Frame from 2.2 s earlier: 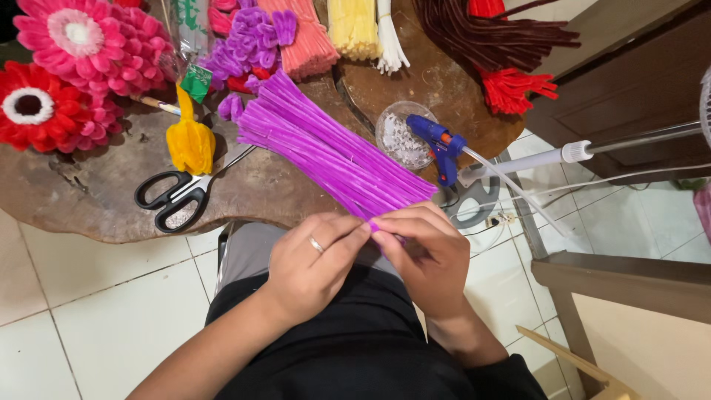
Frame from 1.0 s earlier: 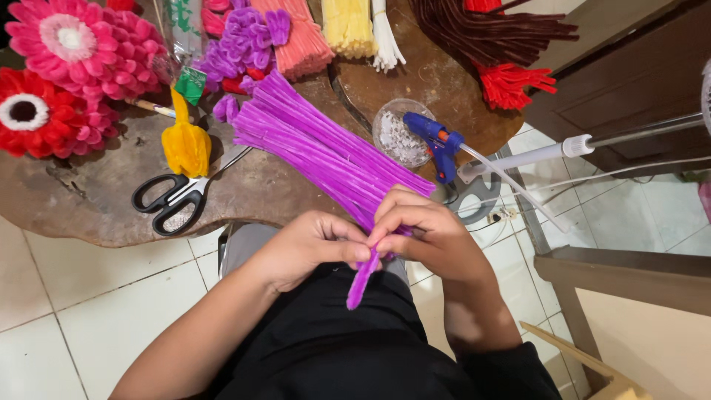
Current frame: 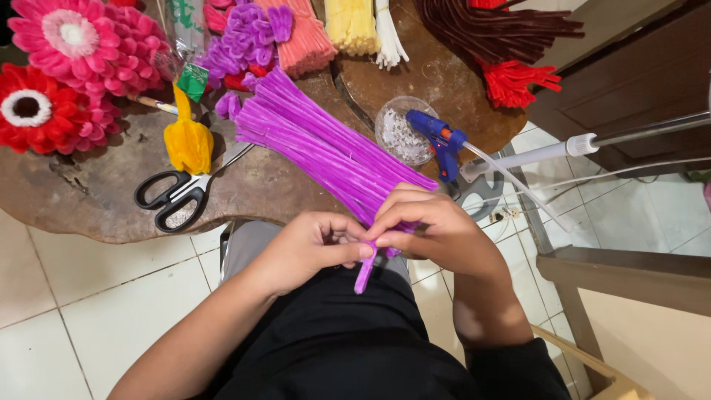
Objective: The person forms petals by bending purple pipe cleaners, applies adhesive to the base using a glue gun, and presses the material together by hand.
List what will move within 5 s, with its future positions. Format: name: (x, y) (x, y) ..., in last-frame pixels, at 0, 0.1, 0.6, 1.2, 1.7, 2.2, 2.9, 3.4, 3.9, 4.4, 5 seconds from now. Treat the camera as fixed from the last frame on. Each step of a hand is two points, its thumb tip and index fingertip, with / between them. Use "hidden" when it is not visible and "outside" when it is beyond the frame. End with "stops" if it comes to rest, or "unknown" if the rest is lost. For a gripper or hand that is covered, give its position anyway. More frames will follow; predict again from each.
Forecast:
folded purple pipe cleaner petal: (366, 267) (365, 263) (359, 261) (352, 254) (361, 236) (371, 241) (372, 249) (372, 251) (370, 253) stops
blue hot glue gun: (441, 137) (441, 137) (441, 137) (441, 137) (489, 143) (495, 214) (492, 223) (497, 226) stops
left hand: (372, 254)/(376, 242) (369, 248)/(375, 241) (370, 247)/(371, 241) (354, 235)/(361, 239) (365, 214)/(373, 215) (376, 219)/(387, 216) (380, 227)/(385, 223) (381, 228)/(383, 226) (381, 230)/(383, 228) stops
right hand: (374, 243)/(369, 241) (375, 240)/(369, 240) (370, 240)/(365, 234) (435, 158)/(460, 133) (511, 156)/(506, 143) (525, 231)/(507, 196) (521, 244)/(499, 207) (527, 248)/(503, 209) (526, 249)/(500, 211) (519, 246)/(499, 215) (526, 254)/(501, 211)

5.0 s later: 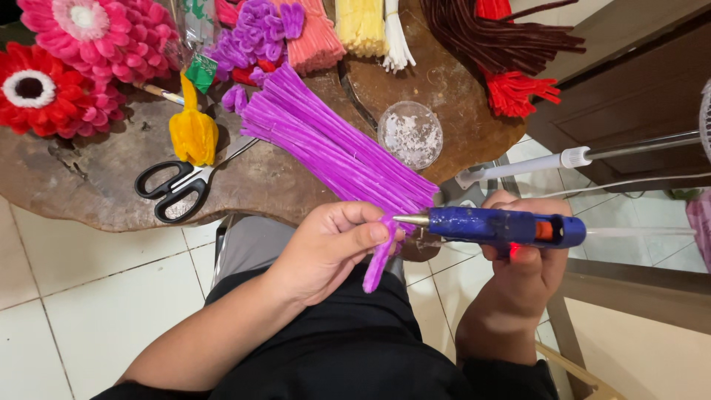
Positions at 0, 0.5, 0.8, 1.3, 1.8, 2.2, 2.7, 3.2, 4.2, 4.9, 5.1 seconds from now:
folded purple pipe cleaner petal: (379, 253) (380, 249) (381, 248) (370, 220) (93, 152) (154, 158) (184, 164) (207, 171) (365, 235) (374, 242) (378, 240)
blue hot glue gun: (505, 228) (517, 229) (520, 229) (521, 186) (469, 130) (448, 102) (486, 103) (452, 115) (448, 122) stops
left hand: (390, 230)/(392, 228) (390, 228)/(393, 228) (386, 227)/(390, 230) (364, 204)/(378, 202) (45, 140)/(72, 129) (120, 147)/(143, 139) (154, 149)/(175, 144) (180, 153)/(197, 149) (353, 208)/(372, 209) (367, 220)/(373, 221) (373, 227)/(375, 223)
right hand: (533, 255)/(508, 213) (544, 257)/(517, 215) (543, 254)/(517, 218) (541, 200)/(515, 183) (464, 139)/(465, 132) (442, 114)/(450, 106) (486, 117)/(482, 115) (448, 129)/(453, 120) (364, 270)/(367, 264) (385, 274)/(385, 246) (386, 255)/(398, 238)

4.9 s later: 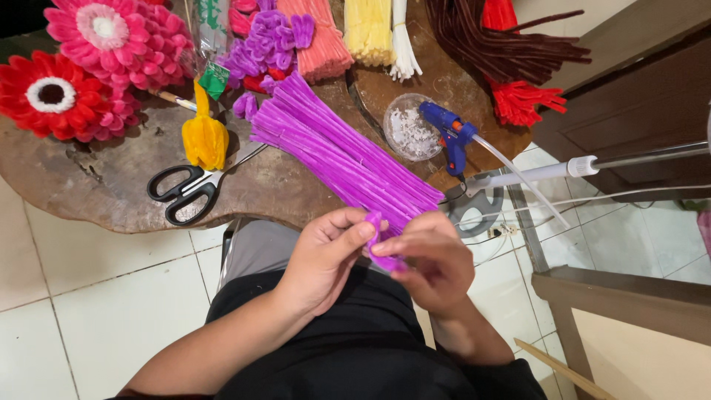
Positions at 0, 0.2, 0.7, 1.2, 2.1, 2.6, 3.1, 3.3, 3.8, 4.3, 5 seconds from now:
folded purple pipe cleaner petal: (378, 244) (382, 243) (389, 243) (391, 242) (387, 243) (377, 234) (376, 237) (393, 234) (379, 217) (370, 231) (367, 236)
left hand: (372, 223)/(377, 224) (378, 229)/(379, 226) (387, 242)/(390, 235) (389, 244)/(393, 232) (384, 239)/(393, 237) (379, 239)/(380, 227) (381, 251)/(384, 218) (401, 261)/(400, 223) (381, 228)/(385, 226) (369, 241)/(363, 242) (375, 243)/(370, 265)
right hand: (388, 275)/(389, 248) (390, 257)/(402, 241) (390, 249)/(404, 243) (395, 243)/(407, 237) (392, 234)/(389, 230) (395, 234)/(392, 187) (386, 238)/(387, 226) (410, 236)/(410, 226) (383, 240)/(391, 228) (366, 231)/(372, 223) (370, 238)/(372, 232)

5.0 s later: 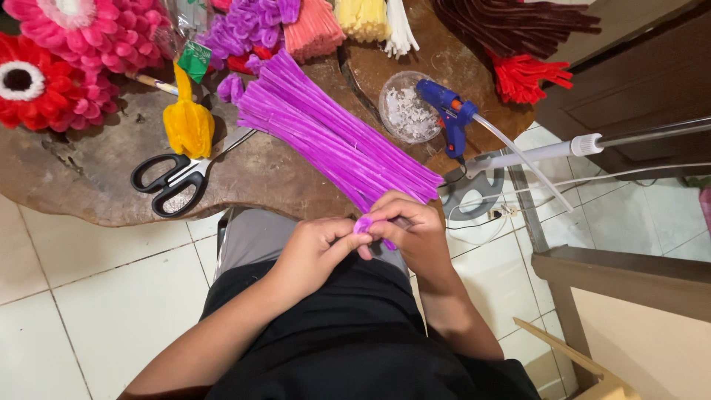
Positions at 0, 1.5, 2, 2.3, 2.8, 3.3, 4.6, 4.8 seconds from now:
left hand: (372, 232)/(367, 255) (366, 238)/(360, 259) (361, 228)/(361, 247) (357, 237)/(353, 245) (359, 234)/(355, 254) (364, 231)/(372, 253) stops
right hand: (367, 227)/(369, 220) (359, 233)/(365, 206) (359, 221)/(364, 212) (352, 222)/(376, 225) (357, 225)/(362, 221) (388, 204)/(381, 198) (392, 208)/(382, 208) (370, 222)/(374, 212)

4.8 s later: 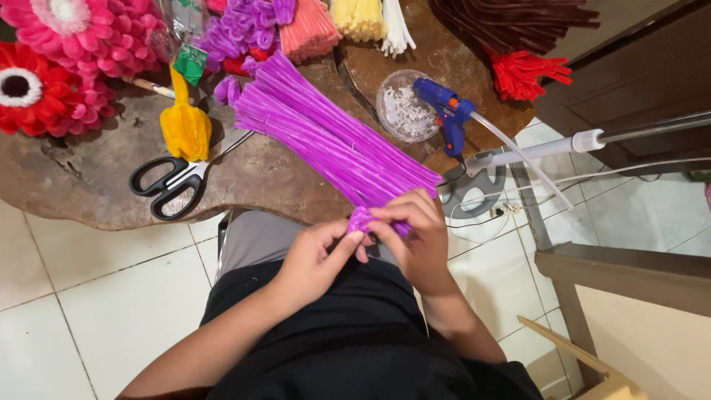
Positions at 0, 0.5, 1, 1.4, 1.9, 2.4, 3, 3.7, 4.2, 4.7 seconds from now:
folded purple pipe cleaner petal: (361, 220) (367, 226) (372, 228) (371, 229) (374, 237) (368, 240) (377, 243) (367, 232) (369, 227) (373, 101)
left hand: (362, 231)/(366, 252) (366, 235)/(367, 260) (366, 237)/(361, 265) (366, 236)/(368, 265) (369, 244)/(366, 271) (369, 244)/(366, 272) (375, 251)/(368, 275) (363, 241)/(363, 267) (364, 239)/(364, 259) (373, 248)/(380, 223)
right hand: (367, 223)/(371, 213) (360, 237)/(369, 219) (351, 240)/(369, 226) (365, 248)/(359, 221) (361, 248)/(341, 225) (364, 247)/(338, 228) (389, 233)/(381, 236) (395, 234)/(379, 225) (378, 241)/(375, 211) (375, 105)/(373, 83)

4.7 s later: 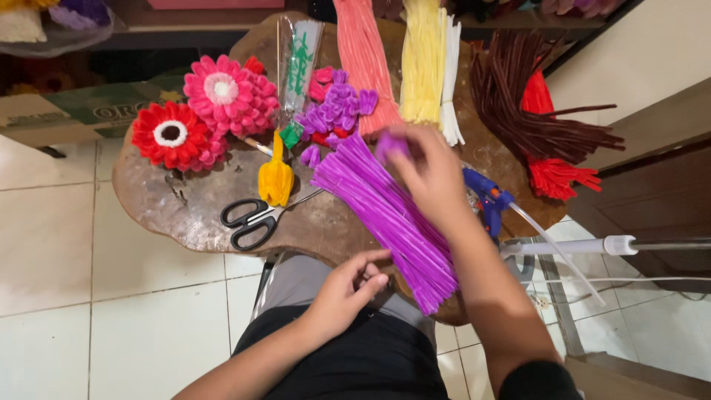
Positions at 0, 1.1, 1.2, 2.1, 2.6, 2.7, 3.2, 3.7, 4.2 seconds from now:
long purple pipe cleaner: hidden hidden hidden hidden (382, 183) (378, 201) (353, 230) (377, 263) (394, 272)
left hand: (384, 278)/(391, 255) (381, 265)/(387, 259) (380, 266)/(388, 260) (377, 268)/(385, 262) (371, 261)/(383, 254) (365, 250)/(376, 234) (336, 213)/(346, 213) (327, 202)/(344, 196) (317, 197)/(331, 191)
right hand: (393, 151)/(391, 133) (395, 193)/(389, 181) (389, 193)/(387, 183) (382, 187)/(390, 179) (406, 194)/(400, 186) (414, 216)/(402, 204) (398, 252)/(382, 243) (378, 286)/(365, 267) (429, 318)/(408, 310)

